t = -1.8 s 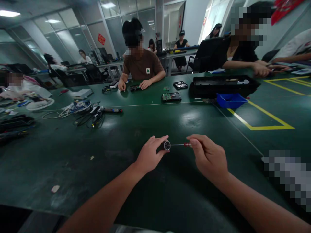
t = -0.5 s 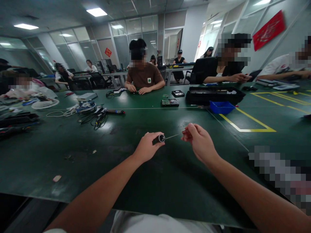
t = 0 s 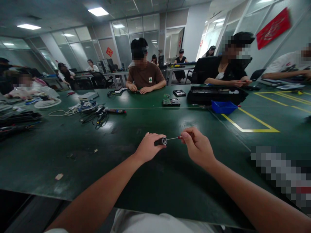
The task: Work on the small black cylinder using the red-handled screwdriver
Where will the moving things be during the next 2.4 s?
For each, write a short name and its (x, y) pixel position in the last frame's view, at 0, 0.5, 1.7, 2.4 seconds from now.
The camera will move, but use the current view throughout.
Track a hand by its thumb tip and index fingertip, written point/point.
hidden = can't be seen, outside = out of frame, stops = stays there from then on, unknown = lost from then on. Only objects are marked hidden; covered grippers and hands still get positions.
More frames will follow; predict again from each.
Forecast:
small black cylinder: (160, 142) (159, 142) hidden (142, 132)
red-handled screwdriver: (180, 137) (182, 138) (195, 127) (192, 128)
small round end cap: (164, 141) (166, 142) (184, 148) hidden
left hand: (165, 146)/(167, 138) (165, 146)/(166, 138) (187, 152)/(186, 145) (149, 133)/(150, 130)
right hand: (183, 132)/(182, 136) (184, 132)/(184, 137) (199, 123)/(197, 126) (197, 123)/(194, 127)

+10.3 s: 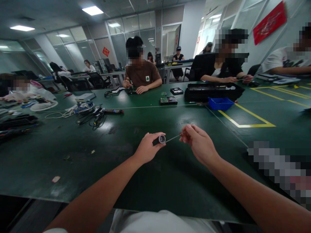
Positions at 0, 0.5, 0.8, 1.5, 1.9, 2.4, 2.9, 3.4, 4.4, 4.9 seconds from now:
red-handled screwdriver: (182, 135) (179, 136) (177, 138) (177, 138) (177, 139) (176, 141) (176, 140) (181, 133) (167, 140) (175, 138)
right hand: (186, 126)/(182, 131) (183, 131)/(181, 135) (182, 136)/(180, 138) (180, 137)/(179, 138) (178, 136)/(178, 137) (176, 140)/(175, 140) (179, 137)/(177, 136) (184, 125)/(182, 129) (173, 149)/(165, 147) (177, 138)/(175, 138)

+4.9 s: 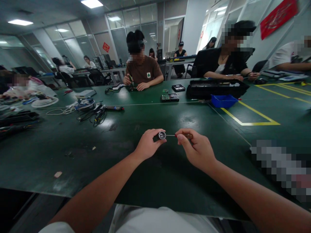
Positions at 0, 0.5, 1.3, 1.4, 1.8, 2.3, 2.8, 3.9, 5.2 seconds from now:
red-handled screwdriver: (176, 135) (178, 134) (176, 137) (177, 137) (177, 135) (183, 129) (182, 130) (181, 131) (179, 136)
right hand: (179, 135)/(176, 135) (179, 132)/(177, 134) (179, 134)/(175, 134) (179, 135)/(175, 132) (180, 132)/(179, 129) (187, 121)/(185, 126) (188, 122)/(184, 126) (185, 127)/(182, 129) (181, 133)/(179, 132)

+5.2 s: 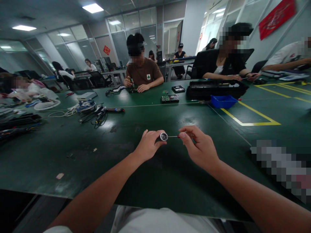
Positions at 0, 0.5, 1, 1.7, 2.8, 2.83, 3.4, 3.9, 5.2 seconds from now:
small black cylinder: (160, 138) (162, 139) (161, 139) (161, 140) (161, 138) (160, 138) (159, 137) (159, 138) (152, 132)
red-handled screwdriver: (179, 137) (180, 136) (181, 137) (181, 137) (183, 131) (185, 130) (178, 135) (180, 133) (181, 132)
small round end cap: (164, 137) (165, 139) (165, 138) (166, 138) (165, 138) (165, 136) (163, 137) (163, 136) (161, 155)
left hand: (167, 142)/(166, 134) (169, 144)/(167, 138) (168, 144)/(167, 138) (169, 144)/(167, 139) (166, 143)/(167, 134) (166, 142)/(167, 134) (165, 142)/(165, 133) (165, 142)/(165, 134) (158, 133)/(158, 127)
right hand: (181, 134)/(179, 132) (182, 133)/(181, 129) (183, 134)/(183, 136) (183, 134)/(183, 136) (188, 123)/(184, 128) (189, 121)/(185, 128) (181, 132)/(180, 133) (183, 129)/(181, 131) (183, 130)/(182, 131)

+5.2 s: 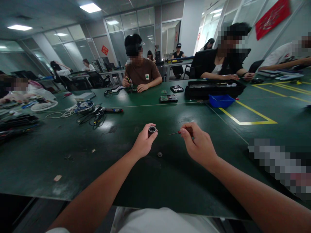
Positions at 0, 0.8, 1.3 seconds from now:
small black cylinder: (151, 132) (142, 130) (137, 128)
left hand: (157, 133)/(156, 127) (161, 157)/(161, 153) (144, 128)/(146, 128)

